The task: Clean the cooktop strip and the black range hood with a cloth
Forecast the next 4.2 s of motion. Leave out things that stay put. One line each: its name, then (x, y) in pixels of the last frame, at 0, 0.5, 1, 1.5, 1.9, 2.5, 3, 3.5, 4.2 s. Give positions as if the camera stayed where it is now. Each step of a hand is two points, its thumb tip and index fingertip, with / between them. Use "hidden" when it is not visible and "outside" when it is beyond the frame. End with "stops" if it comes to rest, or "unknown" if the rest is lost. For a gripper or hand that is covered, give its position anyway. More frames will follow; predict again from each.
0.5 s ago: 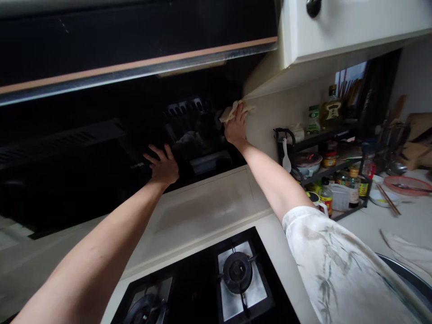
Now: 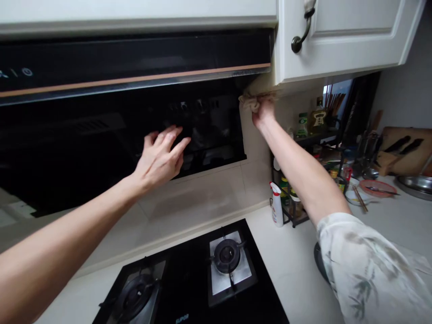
beige cleaning cloth: (253, 102) (282, 74) (287, 72) (274, 82) (267, 92) (243, 98) (258, 87) (257, 91) (252, 94)
left hand: (180, 154)/(187, 139) (99, 120)/(88, 69) (104, 116)/(86, 62) (114, 117)/(76, 59) (112, 117)/(72, 64) (110, 118)/(77, 66) (108, 115)/(81, 62) (112, 117)/(87, 61) (106, 117)/(91, 64)
right hand: (256, 93)/(247, 97) (275, 98)/(272, 76) (274, 96)/(267, 87) (256, 102)/(257, 91) (264, 114)/(254, 103) (235, 106)/(236, 105) (258, 101)/(255, 96) (260, 104)/(252, 97) (250, 103)/(252, 102)

